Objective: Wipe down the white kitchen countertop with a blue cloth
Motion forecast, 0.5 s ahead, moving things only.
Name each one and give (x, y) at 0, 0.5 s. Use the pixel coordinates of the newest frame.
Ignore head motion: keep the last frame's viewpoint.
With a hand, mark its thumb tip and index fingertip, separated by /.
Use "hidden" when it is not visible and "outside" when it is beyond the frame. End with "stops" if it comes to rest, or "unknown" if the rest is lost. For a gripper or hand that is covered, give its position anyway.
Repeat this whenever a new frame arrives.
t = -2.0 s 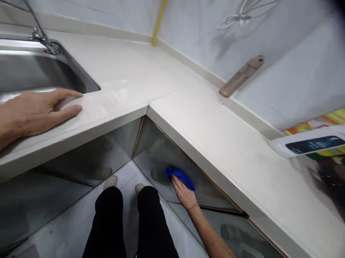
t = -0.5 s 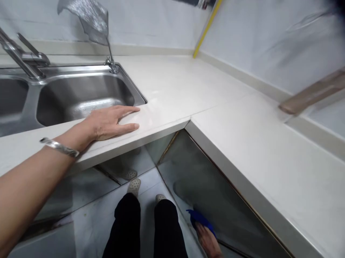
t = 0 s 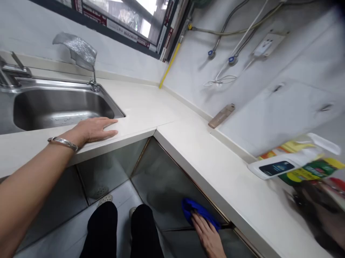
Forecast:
blue cloth: (198, 214) (203, 205)
right hand: (199, 232)/(189, 218) (203, 220)/(193, 205)

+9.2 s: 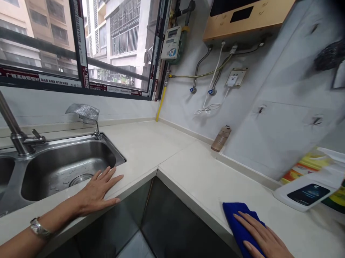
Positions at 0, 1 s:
blue cloth: (245, 226) (138, 153)
right hand: (243, 241)/(233, 215) (128, 154)/(132, 149)

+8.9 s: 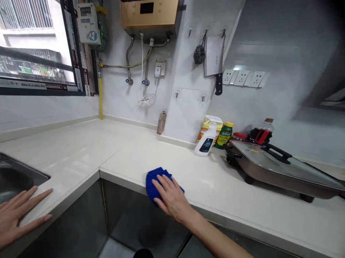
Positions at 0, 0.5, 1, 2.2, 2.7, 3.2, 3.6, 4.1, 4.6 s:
blue cloth: (161, 186) (239, 216) (201, 203) (105, 151) (75, 169) (83, 167) (86, 161) (69, 151) (73, 158)
right hand: (156, 199)/(152, 181) (242, 235)/(234, 217) (204, 222)/(198, 199) (102, 151)/(107, 147) (68, 172)/(73, 162) (121, 184)/(121, 173) (124, 186)/(121, 172) stops

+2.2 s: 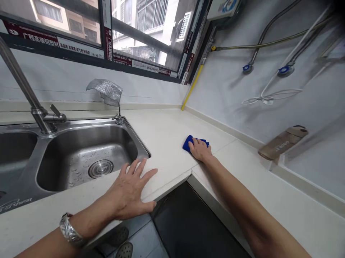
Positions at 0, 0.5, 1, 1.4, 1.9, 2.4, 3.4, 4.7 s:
blue cloth: (195, 145) (175, 155) (186, 158) (181, 149) (163, 130) (168, 139) (153, 195) (107, 218)
left hand: (154, 204)/(157, 171) (151, 202)/(154, 169) (178, 181)/(176, 163) (188, 162)/(184, 149) (167, 138)/(164, 130) (174, 150)/(172, 140) (148, 218)/(156, 181) (100, 241)/(119, 199)
right hand: (189, 142)/(192, 139) (165, 153)/(168, 143) (222, 206)/(214, 185) (224, 211)/(219, 186) (226, 213)/(220, 186) (225, 210)/(220, 187) (225, 210)/(218, 189) (228, 214)/(217, 191)

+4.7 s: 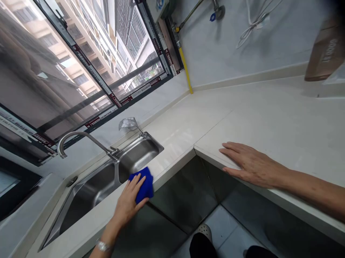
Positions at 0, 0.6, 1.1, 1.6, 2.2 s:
blue cloth: (142, 185) (79, 234) (116, 192) (162, 182) (277, 158)
left hand: (146, 197)/(145, 177) (77, 232)/(79, 222) (117, 194)/(119, 186) unknown
right hand: (224, 168)/(220, 153) (226, 170)/(219, 153) (223, 166)/(219, 150) (313, 189)/(297, 186) (308, 161)/(319, 153)

